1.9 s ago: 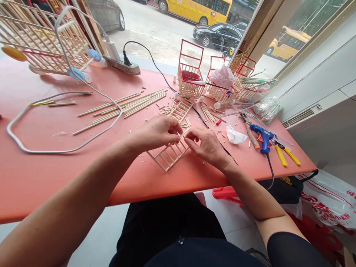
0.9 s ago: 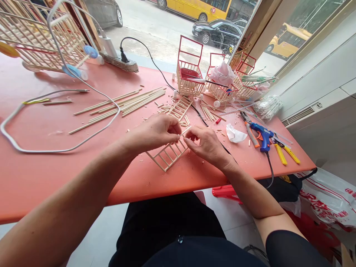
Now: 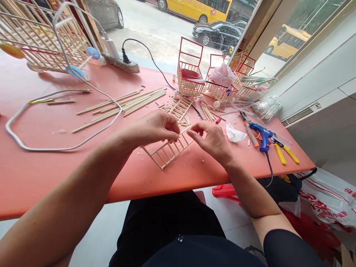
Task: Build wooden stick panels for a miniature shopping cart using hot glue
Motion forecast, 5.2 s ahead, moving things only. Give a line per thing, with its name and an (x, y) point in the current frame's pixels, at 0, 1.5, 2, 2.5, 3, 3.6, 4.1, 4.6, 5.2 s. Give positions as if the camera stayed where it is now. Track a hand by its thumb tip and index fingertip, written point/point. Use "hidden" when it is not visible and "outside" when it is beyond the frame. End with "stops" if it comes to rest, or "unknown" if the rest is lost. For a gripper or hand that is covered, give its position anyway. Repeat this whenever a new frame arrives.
ladder-shaped wooden stick panel: (170, 148) (192, 116) (189, 113) (181, 111) (182, 114) (181, 116) (182, 115) (186, 115) (187, 116)
short wooden stick: (184, 139) hidden hidden hidden (198, 116) (196, 118) (199, 117) (202, 117) (202, 117)
left hand: (177, 139)/(177, 140) (199, 132)/(185, 147) (203, 122)/(191, 123) (194, 120)/(186, 123) (196, 122)/(190, 126) (195, 124)/(189, 127) (193, 123)/(191, 127) stops
right hand: (185, 131)/(189, 135) (214, 114)/(206, 121) (215, 112)/(205, 120) (199, 115)/(195, 122) (192, 121)/(192, 125) (192, 123)/(191, 130) (195, 123)/(193, 129) (196, 123)/(196, 130) (205, 113)/(197, 129)

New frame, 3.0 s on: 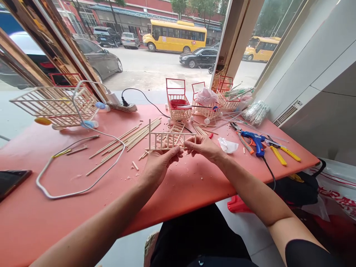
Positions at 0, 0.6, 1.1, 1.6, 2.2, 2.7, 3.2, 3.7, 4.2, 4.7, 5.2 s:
ladder-shaped wooden stick panel: (172, 141) (171, 143) (172, 142) (175, 142) (176, 142) (177, 143) (177, 143) (175, 143) (176, 145) (178, 143) (182, 143)
short wooden stick: (184, 141) (183, 142) (185, 141) (187, 141) (188, 141) (189, 143) (189, 142) (190, 143) (188, 163) stops
left hand: (184, 146)/(181, 149) (184, 148)/(181, 150) (182, 147)/(182, 150) (181, 145)/(181, 148) (181, 146)/(181, 148) (183, 147)/(182, 150) (183, 148)/(182, 150) (181, 147)/(179, 150) (181, 147)/(180, 151) (179, 148)/(179, 149) (171, 139)/(169, 145)
right hand: (180, 146)/(184, 147) (181, 148)/(183, 152) (182, 147)/(185, 151) (184, 147)/(187, 151) (190, 137)/(189, 150) (184, 148)/(186, 151) (185, 147)/(186, 151) (187, 142)/(189, 148) (185, 145)/(192, 155) (190, 138)/(192, 148) (195, 136)/(197, 145)

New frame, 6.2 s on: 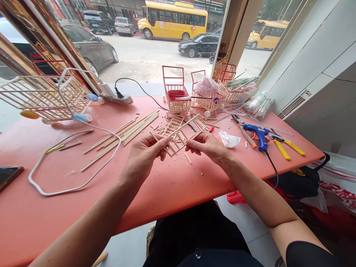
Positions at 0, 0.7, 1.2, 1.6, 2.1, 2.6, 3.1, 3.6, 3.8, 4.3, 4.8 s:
ladder-shaped wooden stick panel: (183, 134) (174, 129) (180, 136) (181, 142) (181, 143) (182, 143) (185, 142) (180, 152) (180, 152) (180, 155) (180, 155)
short wooden stick: hidden hidden hidden (190, 135) (186, 139) (187, 139) (186, 139) (188, 139) (187, 139) (179, 144) (182, 145)
left hand: (173, 138)/(168, 143) (163, 133)/(160, 135) (170, 138)/(166, 143) (173, 141)/(170, 148) (175, 143)/(171, 148) (175, 143)/(172, 149) (179, 148)/(175, 150) (177, 153)/(175, 148) (173, 150)/(172, 150) (180, 149)/(180, 153) (179, 148)/(181, 148)
right hand: (183, 143)/(186, 147) (193, 144)/(194, 144) (196, 142)/(196, 142) (187, 133)/(189, 136) (186, 135)/(188, 138) (186, 135)/(189, 139) (186, 138)/(188, 140) (186, 136)/(188, 139) (184, 137)/(187, 140) (178, 143)/(181, 146) (187, 146)/(195, 153)

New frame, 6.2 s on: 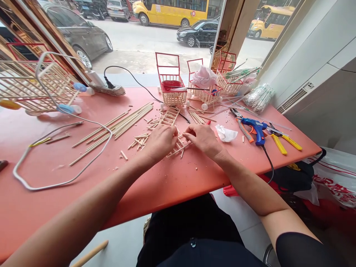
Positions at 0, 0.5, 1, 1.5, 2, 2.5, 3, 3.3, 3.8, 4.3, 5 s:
ladder-shaped wooden stick panel: (177, 145) (177, 146) (175, 148) (171, 150) (171, 151) (172, 150) (173, 140) (173, 135) (175, 134) (176, 134) (180, 132)
short wooden stick: (180, 141) (180, 141) (180, 142) (178, 142) (177, 144) (178, 144) (179, 135) (178, 130) (179, 128) stops
left hand: (176, 136)/(176, 140) (175, 136)/(176, 139) (175, 140)/(177, 145) (181, 141)/(174, 145) (183, 139)/(175, 146) (181, 141)/(174, 147) (178, 132)/(174, 139) (175, 126)/(173, 133) stops
right hand: (183, 134)/(185, 137) (182, 137)/(185, 139) (181, 139)/(184, 140) (179, 140)/(180, 142) (178, 141)/(180, 143) (178, 142)/(179, 144) (186, 123)/(194, 135) (179, 130)/(184, 140) (181, 127)/(185, 136) (180, 128)/(185, 134) (184, 128)/(188, 132)

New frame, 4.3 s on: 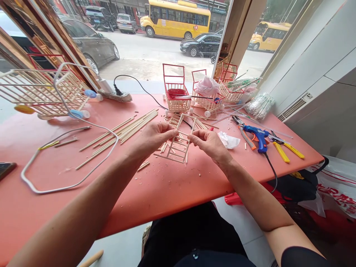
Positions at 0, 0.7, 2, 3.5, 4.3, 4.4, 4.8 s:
ladder-shaped wooden stick panel: (180, 140) (184, 139) (184, 137) (185, 133) (181, 131) (182, 132) (185, 134)
short wooden stick: (184, 134) (185, 134) (185, 133) (185, 130) (181, 127) (182, 127) (185, 129)
left hand: (180, 132)/(177, 140) (181, 134)/(179, 140) (184, 132)/(187, 126) (176, 124)/(178, 121) (180, 128)/(179, 133) (180, 129)/(179, 134) (183, 132)/(181, 137)
right hand: (185, 135)/(189, 140) (188, 134)/(191, 138) (186, 132)/(190, 138) (188, 130)/(192, 134) (187, 131)/(188, 134) (186, 132)/(188, 135) (188, 132)/(191, 136)

